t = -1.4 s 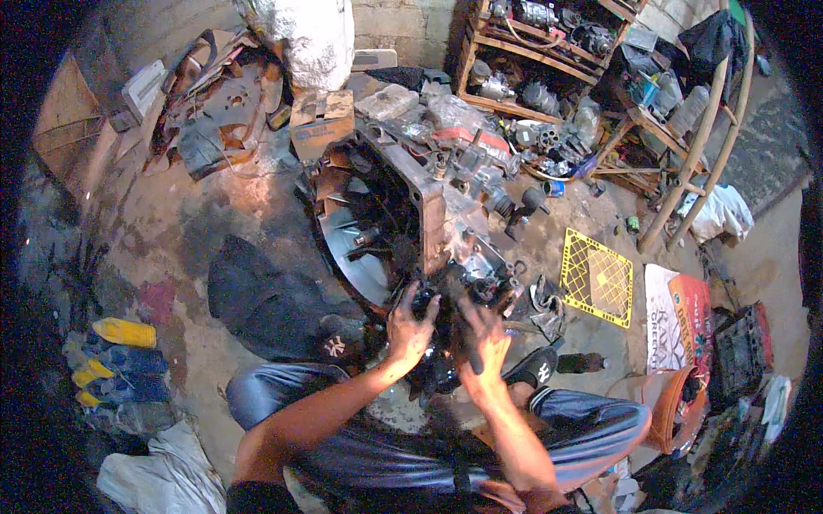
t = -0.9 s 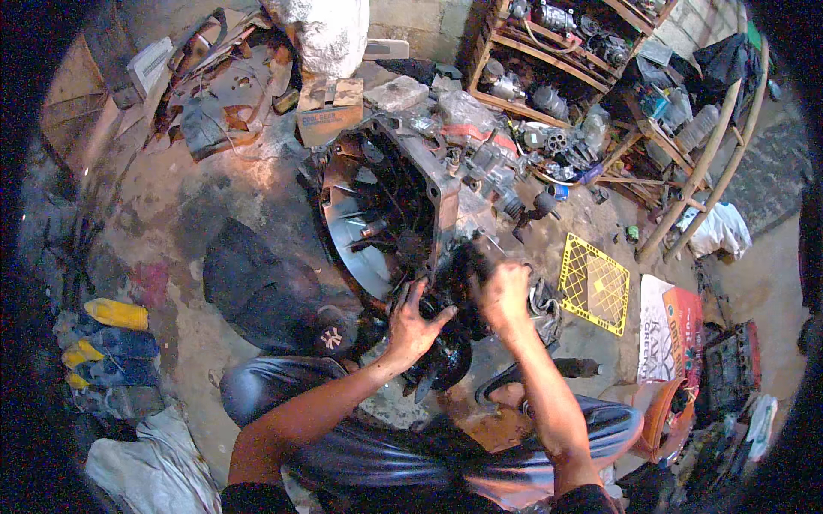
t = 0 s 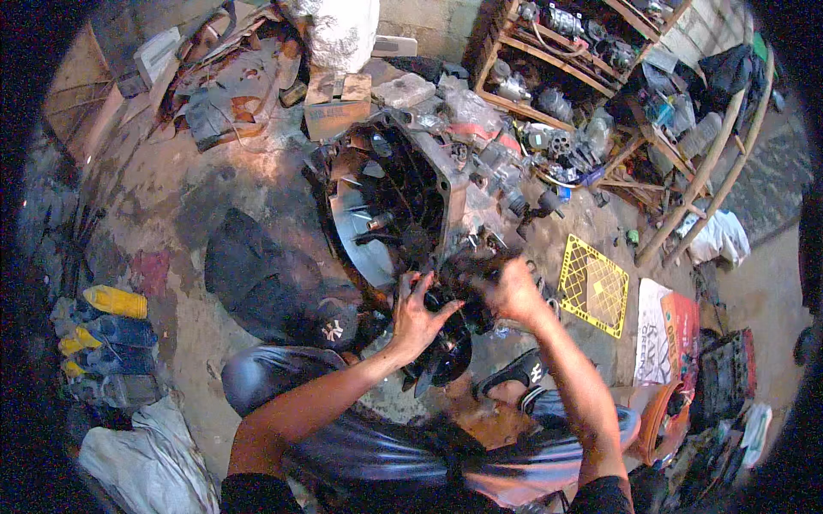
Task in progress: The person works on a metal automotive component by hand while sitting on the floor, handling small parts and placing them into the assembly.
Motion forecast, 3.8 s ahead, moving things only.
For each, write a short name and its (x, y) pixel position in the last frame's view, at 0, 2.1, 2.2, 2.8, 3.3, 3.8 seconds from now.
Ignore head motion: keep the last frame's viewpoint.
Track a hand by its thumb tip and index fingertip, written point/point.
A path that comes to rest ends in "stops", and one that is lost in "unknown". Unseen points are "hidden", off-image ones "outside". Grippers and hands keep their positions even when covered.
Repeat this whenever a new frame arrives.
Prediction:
dark greasy cleaning brush: (484, 269) (486, 242) (485, 248) (486, 239) (477, 244) (478, 233)
left hand: (457, 306)/(430, 276) (477, 346)/(477, 320) (478, 345)/(478, 320) (477, 349)/(473, 325) (466, 329)/(460, 296) (467, 324)/(461, 295)
right hand: (472, 281)/(465, 260) (479, 270)/(482, 251) (480, 267)/(486, 250) (477, 270)/(477, 251) (473, 265)/(479, 249) (475, 263)/(480, 244)

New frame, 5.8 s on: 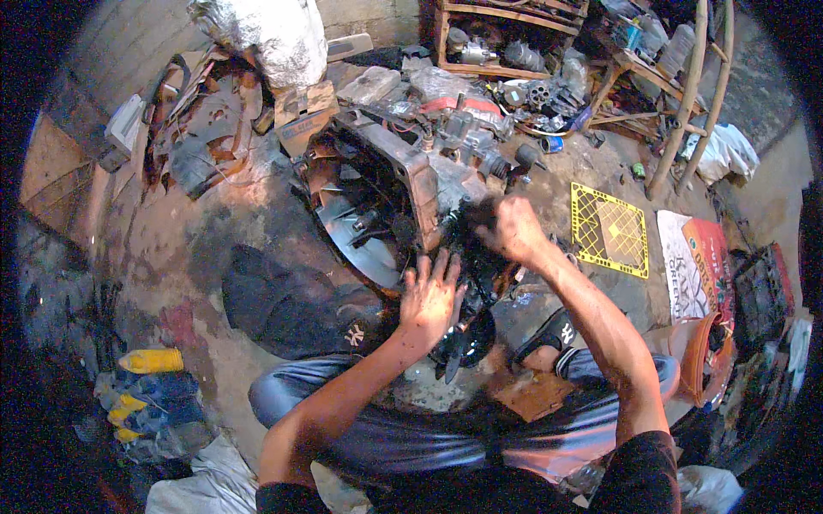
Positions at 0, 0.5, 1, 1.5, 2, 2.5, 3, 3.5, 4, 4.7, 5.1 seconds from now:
dark greasy cleaning brush: (481, 215) (533, 230) (491, 212) (462, 242) (465, 244) (464, 245) (457, 251) (455, 257) (469, 235) (485, 197) (470, 222)
left hand: (464, 288)/(455, 257) (466, 293)/(456, 263) (463, 289)/(451, 267) (423, 270)/(408, 253) (432, 283)/(419, 263) (437, 277)/(421, 262) (449, 297)/(438, 265) (463, 314)/(455, 279) (461, 316)/(457, 280) (456, 293)/(451, 270) (460, 290)/(449, 270)
right hand: (485, 227)/(493, 210) (504, 231)/(511, 214) (474, 227)/(483, 213) (459, 256)/(450, 241) (466, 254)/(453, 252) (476, 253)/(463, 243) (468, 244)/(465, 238) (462, 260)/(458, 243) (466, 249)/(467, 235) (468, 244)/(478, 230) (462, 246)/(470, 231)

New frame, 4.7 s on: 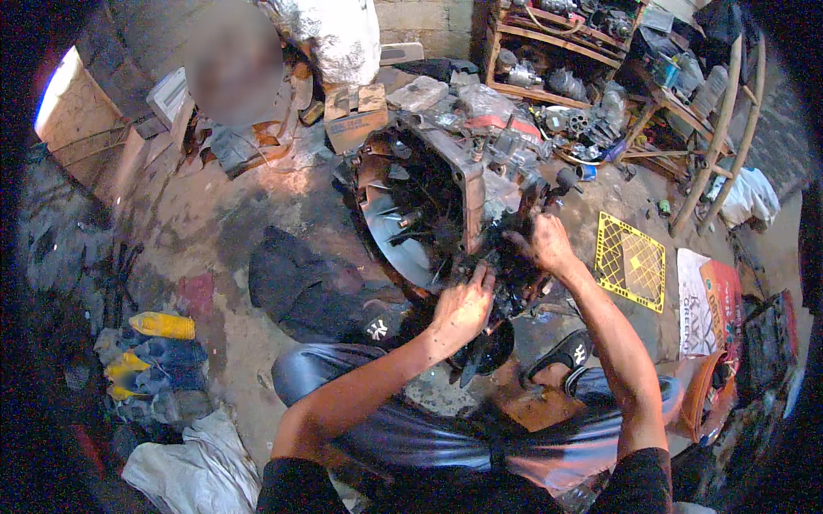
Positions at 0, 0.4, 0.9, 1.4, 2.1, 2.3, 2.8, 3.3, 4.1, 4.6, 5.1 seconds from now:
dark greasy cleaning brush: (526, 212) (510, 233) (513, 220) (517, 218) (498, 244) (492, 256) (500, 254) (497, 244) (510, 223) stops
left hand: (489, 297)/(487, 275) (493, 295)/(484, 276) (487, 294)/(481, 274) (487, 307)/(479, 282) stops
right hand: (505, 253)/(515, 242) (500, 253)/(509, 242) (498, 252)/(504, 241) (495, 248)/(510, 244) (493, 263)/(502, 249) (494, 261)/(500, 248) (501, 256)/(510, 248) (494, 264)/(502, 254) (493, 256)/(505, 244) (497, 251)/(509, 241) (495, 249)/(505, 237)

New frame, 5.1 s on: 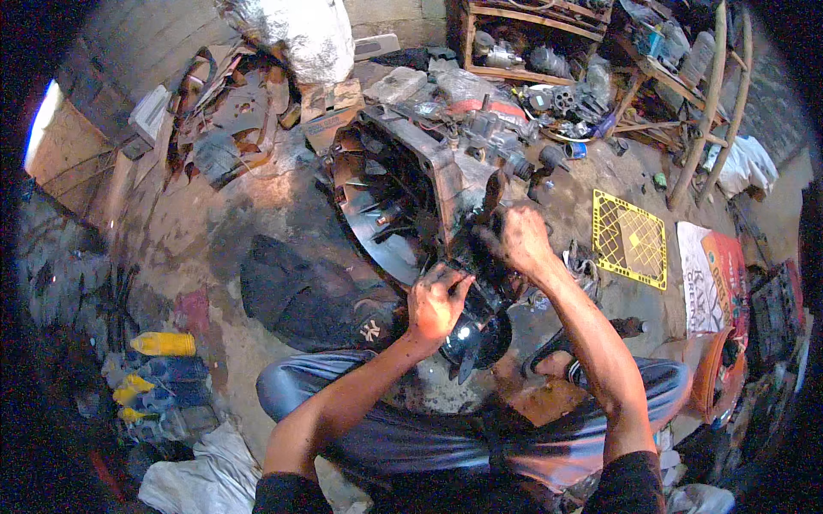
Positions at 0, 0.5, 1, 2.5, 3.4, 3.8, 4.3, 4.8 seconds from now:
dark greasy cleaning brush: (489, 206) (505, 201) (488, 209) (487, 237) (497, 207) (503, 211) (507, 216) (570, 187)
left hand: (465, 280)/(457, 280) (469, 279)/(460, 279) (467, 280)/(459, 280) (486, 301)/(445, 273) (498, 312)/(447, 265) (499, 313)/(449, 267) (502, 314)/(451, 264) (485, 292)/(476, 265)
right hand: (476, 240)/(487, 227) (480, 245)/(488, 237) (480, 243)/(489, 233) (473, 256)/(482, 239) (479, 240)/(490, 229) (478, 249)/(493, 239) (496, 240)/(506, 226) (544, 191)/(547, 181)

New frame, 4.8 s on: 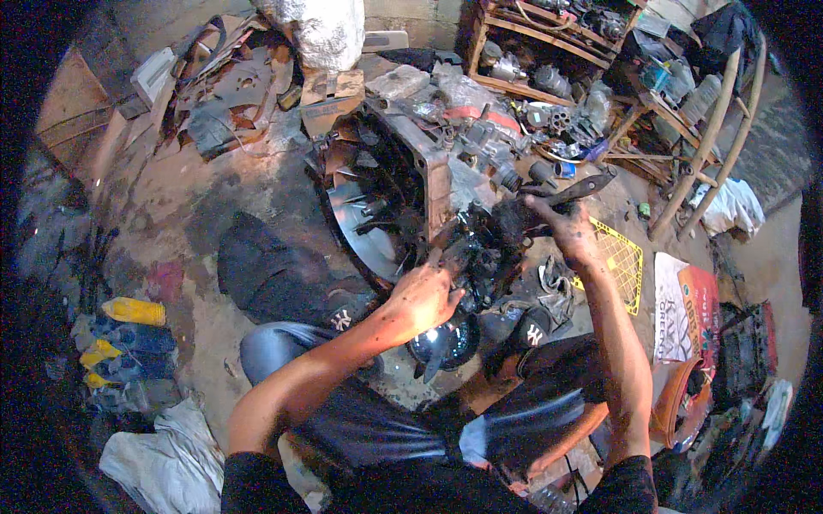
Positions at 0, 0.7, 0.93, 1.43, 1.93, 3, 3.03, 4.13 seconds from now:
dark greasy cleaning brush: (553, 200) (487, 216) (484, 211) (477, 204) (477, 198) (480, 203) (477, 206) (439, 239)
left hand: (458, 293)/(452, 265) (462, 284)/(450, 250) (454, 289)/(448, 256) (439, 308)/(438, 273) (444, 323)/(441, 284) (447, 318)/(443, 277) (447, 318)/(444, 278) (442, 315)/(440, 284)
right hand: (527, 201)/(531, 192) (484, 234)/(489, 205) (474, 230)/(481, 217) (460, 236)/(463, 222) (464, 235)/(470, 222) (456, 240)/(464, 230) (457, 238)/(467, 228) (447, 247)/(456, 234)

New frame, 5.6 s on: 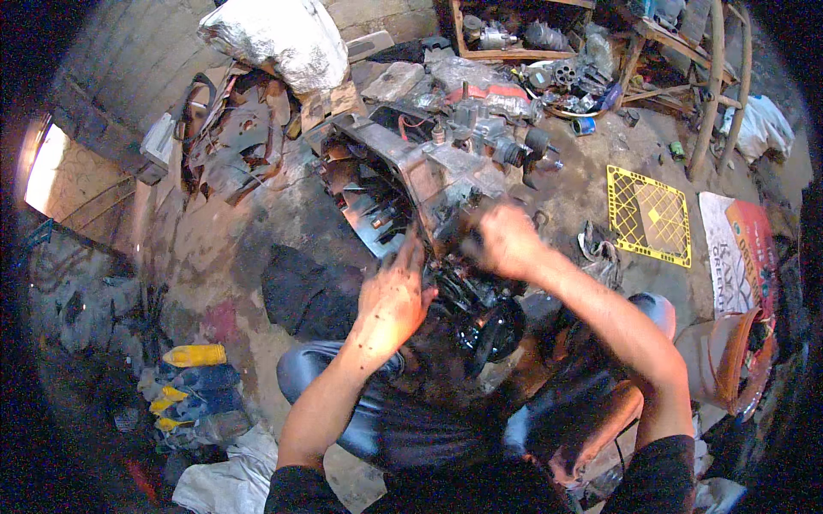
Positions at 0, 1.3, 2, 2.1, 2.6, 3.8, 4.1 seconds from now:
dark greasy cleaning brush: (468, 231) (502, 336) (568, 247) (578, 206) (493, 246) (492, 211) (485, 220)
left hand: (429, 295)/(422, 240) (423, 306)/(408, 289) (440, 301)/(423, 287) (446, 293)/(429, 282) (471, 306)/(474, 271) (473, 329)/(468, 319) (471, 331)/(467, 330)
right hand: (460, 248)/(473, 230) (498, 315)/(486, 285) (529, 265)/(527, 247) (534, 221)/(538, 205) (500, 232)/(495, 218) (488, 234)/(480, 217) (477, 243)/(472, 230)

